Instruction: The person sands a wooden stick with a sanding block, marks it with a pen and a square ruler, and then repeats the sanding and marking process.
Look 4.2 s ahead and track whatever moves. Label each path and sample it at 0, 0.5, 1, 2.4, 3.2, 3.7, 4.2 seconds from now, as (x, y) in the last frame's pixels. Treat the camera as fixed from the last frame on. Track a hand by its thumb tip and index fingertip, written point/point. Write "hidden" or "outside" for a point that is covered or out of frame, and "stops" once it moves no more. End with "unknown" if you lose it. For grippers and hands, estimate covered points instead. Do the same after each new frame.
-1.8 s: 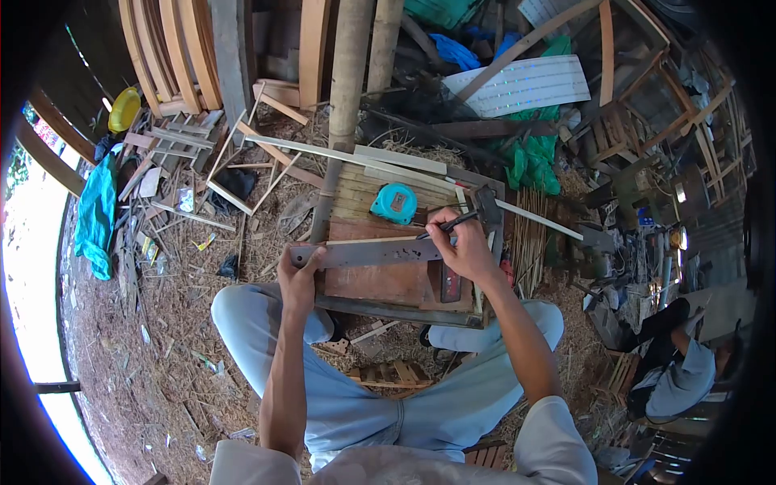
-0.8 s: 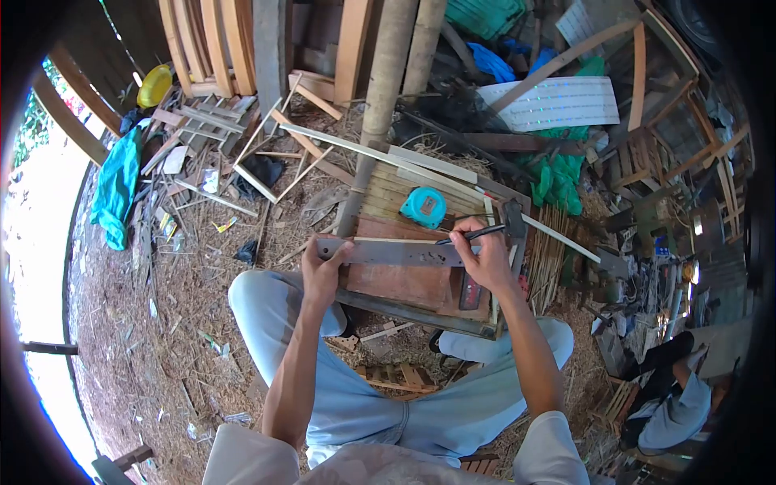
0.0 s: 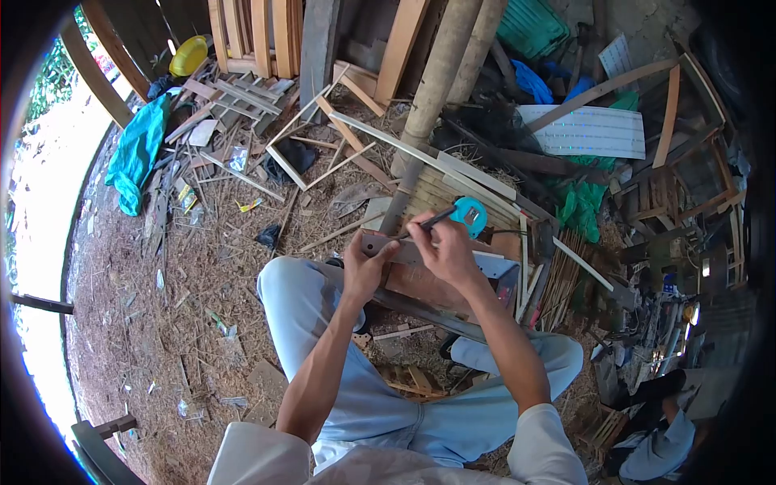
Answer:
black pen: (428, 223) (512, 271) (524, 267) (519, 261) (521, 275) (512, 273) (497, 321)
metal square ruler with dark handle: (418, 255) (439, 262) (445, 262) (435, 270) stops
short pale wooden stick: (450, 246) (450, 246) (450, 246) (466, 241) (475, 233) (481, 240) (466, 232)
left hand: (396, 239)/(382, 238) (397, 251)/(384, 241) (401, 247)/(395, 226) (400, 241)/(410, 228) (415, 241)/(421, 228) (435, 243)/(439, 230) (439, 208)/(436, 172)
right hand: (411, 223)/(413, 225) (502, 265)/(509, 251) (508, 267)/(518, 247) (502, 257)/(510, 241) (512, 258)/(513, 248) (498, 264)/(505, 248) (479, 295)/(487, 288)

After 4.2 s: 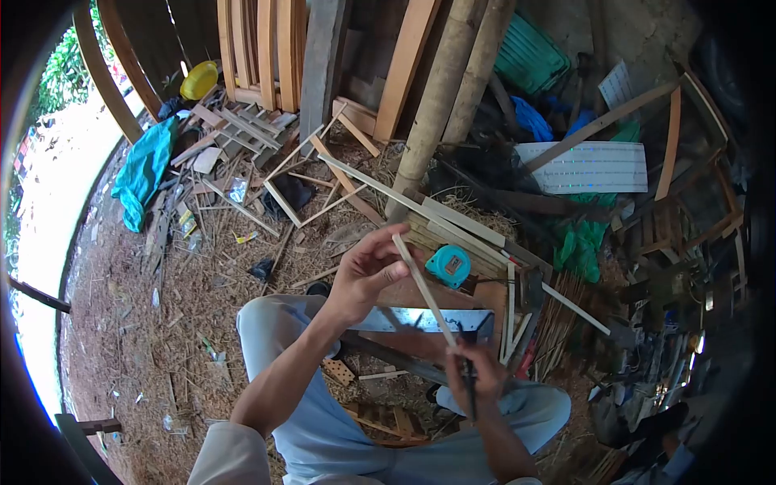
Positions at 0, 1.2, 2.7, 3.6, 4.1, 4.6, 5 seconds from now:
black pen: (468, 376) (478, 304) (473, 337) (472, 334) (472, 333) (472, 334) (494, 330)
short pale wooden stick: (424, 291) (424, 275) (389, 309) stops
left hand: (404, 263)/(405, 224) (403, 227)/(382, 184) (419, 298)/(423, 296) (417, 299)/(421, 297) (417, 299)/(421, 298) (418, 300)/(421, 298) (424, 300)/(425, 295)
right hand: (451, 348)/(459, 342) (457, 294)/(459, 280) (445, 306)/(458, 305) (445, 305)/(458, 309) (446, 305)/(460, 309) (445, 305)/(458, 307) (475, 291)/(481, 285)

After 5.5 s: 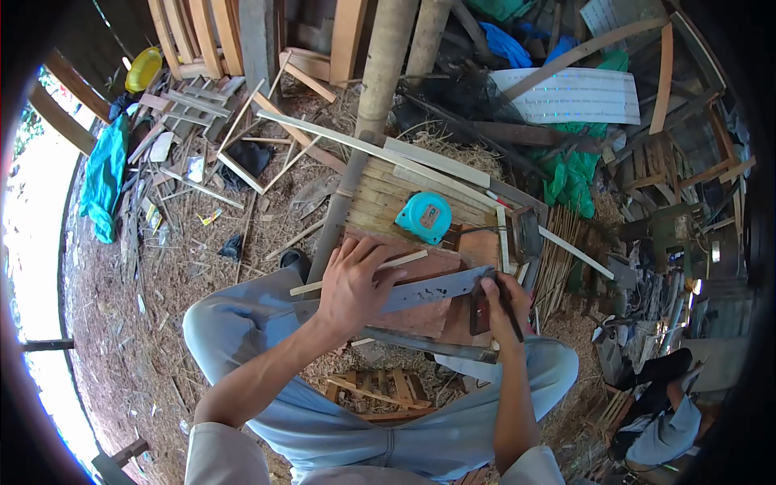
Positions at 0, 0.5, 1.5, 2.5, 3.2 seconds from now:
black pen: (508, 308) (495, 301) (461, 295) (449, 285) (487, 319)
metal square ruler with dark handle: (407, 296) (366, 306) (360, 300) (372, 286) (367, 324)
short pale wooden stick: (359, 273) (359, 273) (359, 273) (377, 267) (380, 279)
left hand: (395, 268)/(394, 249) (283, 309)/(284, 303) (282, 294)/(269, 305) (358, 305)/(364, 279) (379, 263)/(388, 238)
right hand: (485, 276)/(486, 274) (459, 266)/(459, 266) (433, 258)/(453, 252) (430, 259)/(428, 250) (459, 293)/(456, 288)

